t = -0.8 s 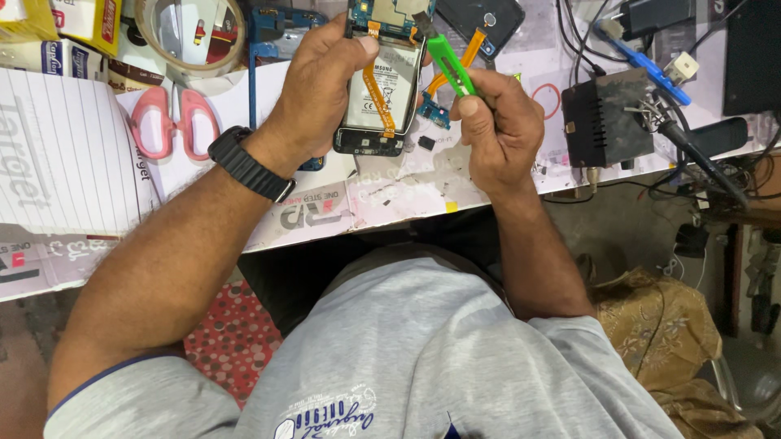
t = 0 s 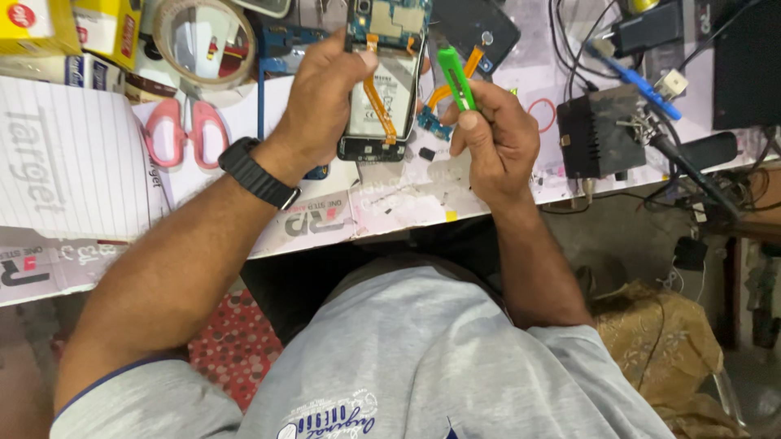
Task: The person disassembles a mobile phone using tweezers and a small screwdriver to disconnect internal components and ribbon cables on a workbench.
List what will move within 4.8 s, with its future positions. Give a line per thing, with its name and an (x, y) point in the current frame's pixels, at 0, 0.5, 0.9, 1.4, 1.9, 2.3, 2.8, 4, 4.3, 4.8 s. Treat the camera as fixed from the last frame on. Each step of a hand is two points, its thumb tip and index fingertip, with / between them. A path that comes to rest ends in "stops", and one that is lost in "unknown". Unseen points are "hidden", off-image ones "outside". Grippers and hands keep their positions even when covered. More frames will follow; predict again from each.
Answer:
opened Samsung smartphone: (382, 76) (389, 74) (390, 79) (393, 81) (395, 87) (395, 86) (399, 92) (391, 77) (379, 61) (377, 57)
green utility knife: (463, 93) (483, 55) (497, 124) (501, 62) (500, 73) (497, 72) (502, 56) (536, 34) (462, 96) (439, 107)
orange ribbon cable: (378, 102) (381, 103) (382, 108) (382, 109) (386, 113) (386, 112) (389, 117) (380, 104) (377, 85) (370, 88)
left hand: (370, 57)/(406, 41) (378, 68)/(405, 52) (380, 70)/(408, 51) (384, 74)/(410, 59) (389, 78)/(415, 66) (389, 77)/(416, 67) (394, 83)/(421, 71) (383, 65)/(412, 55) (369, 38)/(403, 28) (360, 23)/(386, 20)
right hand: (468, 113)/(466, 84) (467, 132)/(486, 77) (474, 152)/(500, 95) (489, 83)/(500, 51) (485, 88)/(495, 58) (482, 89)/(492, 59) (498, 68)/(500, 40) (530, 50)/(536, 19) (405, 125)/(430, 111) (398, 122)/(407, 121)

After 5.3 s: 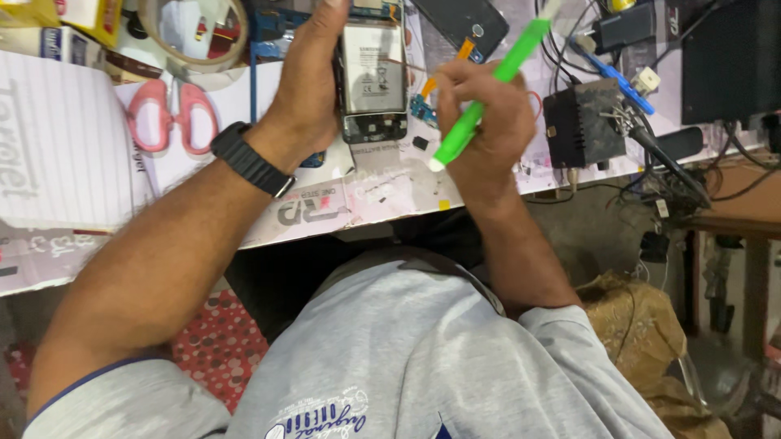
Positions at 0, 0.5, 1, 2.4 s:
opened Samsung smartphone: (373, 52) (358, 54) (356, 55) (370, 71)
green utility knife: (497, 83) (544, 164) (494, 179) (540, 49)
orange ribbon cable: (409, 66) (472, 142) (428, 155) (431, 154)
left hand: outside/(388, 22) (324, 13)/(354, 27) (323, 1)/(372, 22) (362, 71)/(385, 51)
right hand: (440, 82)/(460, 93) (493, 153)/(512, 169) (457, 177)/(474, 185) (521, 47)/(532, 13)

